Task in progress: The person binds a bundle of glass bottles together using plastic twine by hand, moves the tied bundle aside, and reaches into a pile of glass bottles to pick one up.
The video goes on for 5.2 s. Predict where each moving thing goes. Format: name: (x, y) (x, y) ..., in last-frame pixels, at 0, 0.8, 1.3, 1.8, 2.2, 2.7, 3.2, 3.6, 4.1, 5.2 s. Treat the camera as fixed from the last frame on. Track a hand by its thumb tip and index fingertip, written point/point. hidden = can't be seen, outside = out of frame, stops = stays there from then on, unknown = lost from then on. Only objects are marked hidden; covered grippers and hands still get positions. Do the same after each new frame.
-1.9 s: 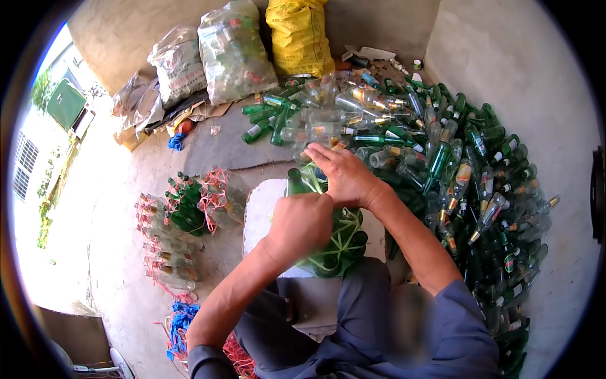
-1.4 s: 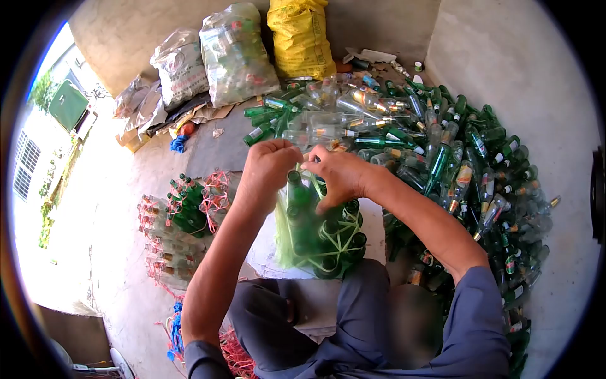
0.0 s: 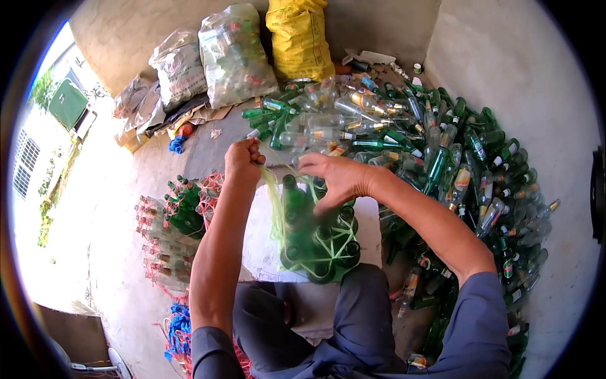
bundle of green glass bottles: (318, 233) (314, 228) (310, 226) (311, 227) (313, 230) (323, 238) (313, 234) (311, 239) stops
light green plastic twine: (276, 201) (281, 192) (285, 185) (282, 180) (263, 178) (320, 246) (282, 232) (287, 230) (288, 237) (289, 218)
left hand: (251, 138)/(254, 139) (273, 131)/(271, 135) (281, 133)/(278, 137) (276, 128)/(273, 133) (254, 114)/(254, 122) (303, 223)/(297, 229) (266, 201)/(264, 208) (286, 195)/(288, 202) (290, 199)/(292, 205) (293, 205)/(298, 206)
right hand: (319, 211)/(303, 170) (314, 190)/(305, 173) (315, 197)/(305, 171) (313, 202)/(309, 176) (312, 203)/(302, 164) (314, 203)/(308, 178) (312, 203)/(310, 181) (310, 196)/(308, 179) (293, 201)/(302, 203) (291, 201)/(299, 203)

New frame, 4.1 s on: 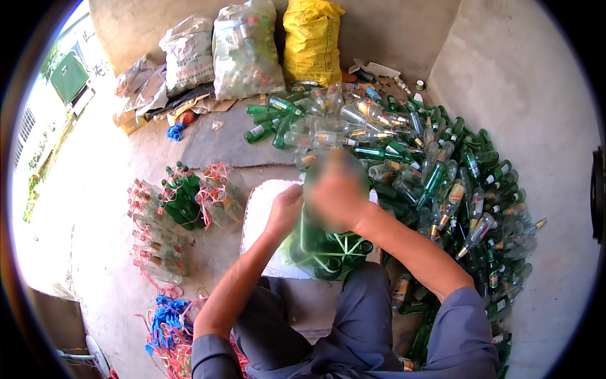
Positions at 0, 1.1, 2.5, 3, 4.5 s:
bundle of green glass bottles: (328, 241) (327, 237) (324, 236) (326, 228) (326, 227)
light green plastic twine: (303, 230) (306, 212) (306, 209) (309, 199) (308, 204)
right hand: (314, 195)/(322, 198) (311, 195)/(319, 198) (320, 192)/(324, 195) (335, 179)/(337, 180) (346, 215)/(341, 209)

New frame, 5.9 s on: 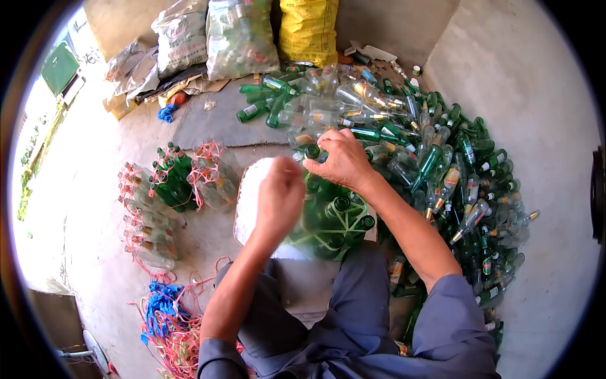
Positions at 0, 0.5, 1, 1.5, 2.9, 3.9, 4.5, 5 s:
bundle of green glass bottles: (331, 210) (331, 195) (331, 209) stops
light green plastic twine: (331, 220) (359, 225) (340, 227) (326, 226) (307, 215) (315, 200) (322, 197) (325, 199)
left hand: (297, 178)/(296, 172) (341, 216)/(341, 209) (307, 234)/(314, 228) (286, 215)/(286, 213) (312, 207)/(303, 215) (309, 207)/(306, 213) (313, 205)/(311, 212) (312, 204)/(313, 210)
right hand: (309, 165)/(323, 148) (304, 174)/(324, 150) (303, 173)/(324, 154) (304, 171)/(324, 154) (321, 212)/(323, 209) (330, 198)/(336, 195) (339, 195)/(339, 187) (349, 196)/(345, 192)

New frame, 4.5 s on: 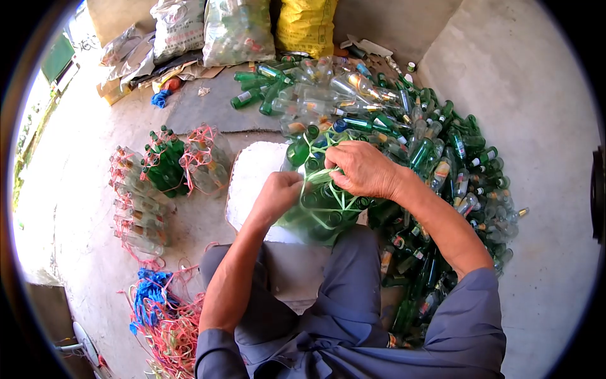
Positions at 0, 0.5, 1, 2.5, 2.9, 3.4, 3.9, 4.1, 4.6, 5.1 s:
light green plastic twine: (317, 177) (320, 178) (323, 177) (316, 184) (308, 188) (304, 197) (305, 195) (305, 201) (304, 207) (308, 210)
left hand: (308, 185)/(305, 193) (306, 184)/(307, 191) (307, 184)/(308, 191) (291, 184)/(287, 181) (287, 186)/(282, 182) (286, 186)/(281, 181) (279, 189)/(271, 185) (284, 199)/(279, 196) (285, 207)/(288, 213) (288, 212)/(292, 215)
right hand: (334, 174)/(335, 166) (344, 176)/(340, 171) (351, 179)/(344, 169) (355, 213)/(347, 200) (323, 188)/(314, 157) (327, 189)/(301, 177) (329, 190)/(306, 177) stops

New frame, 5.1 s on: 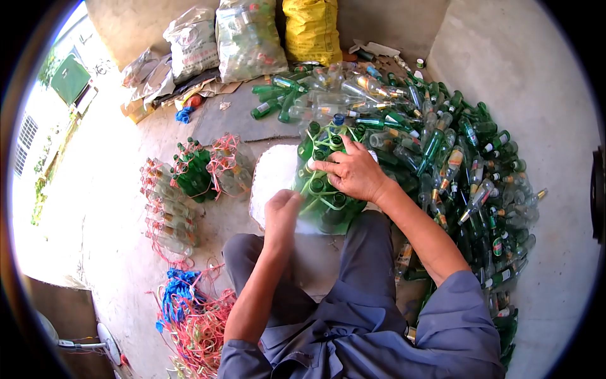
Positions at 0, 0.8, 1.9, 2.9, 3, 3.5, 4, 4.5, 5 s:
left hand: (298, 195)/(302, 198) (311, 183)/(317, 184) (305, 208)/(308, 206) (305, 207)/(306, 206) (305, 206)/(306, 206) (307, 206)/(306, 205) (307, 207)/(304, 205) (307, 211)/(306, 206) (312, 216)/(312, 207)
right hand: (330, 176)/(313, 165) (325, 177)/(314, 168) (326, 178)/(313, 166) (312, 228)/(317, 202) (312, 227)/(317, 203) (313, 220)/(313, 206) (314, 220)/(313, 206) (313, 222)/(314, 206) (319, 224)/(321, 207)

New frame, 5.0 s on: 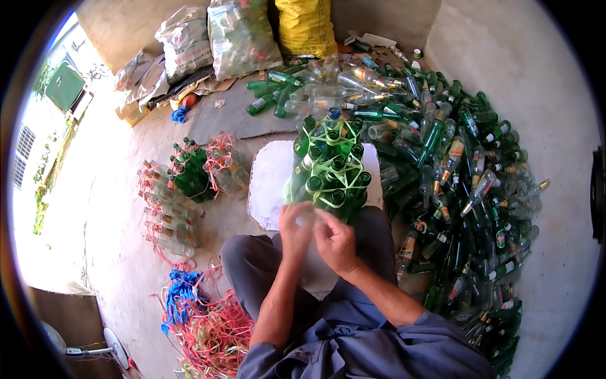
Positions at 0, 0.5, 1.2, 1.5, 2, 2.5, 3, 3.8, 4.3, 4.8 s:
bundle of green glass bottles: (329, 167) (327, 166) (322, 171) (321, 171) (321, 168) (321, 168) (319, 166) (318, 165) stops
left hand: (310, 214)/(310, 205) (307, 212)/(309, 207) (287, 213)/(285, 205) (304, 212)/(302, 202) (304, 203)/(301, 193) (315, 207)/(302, 182) (318, 207)/(315, 175) (319, 203)/(318, 174) (326, 216)/(317, 194) (326, 231)/(326, 225)
right hand: (318, 223)/(319, 205) (312, 209)/(311, 201) (319, 211)/(317, 215) (317, 213)/(317, 218) (330, 204)/(334, 209) (329, 204)/(328, 210) (328, 206)/(326, 211) (341, 187)/(338, 196) (340, 201)/(337, 210) (340, 216)/(338, 226)

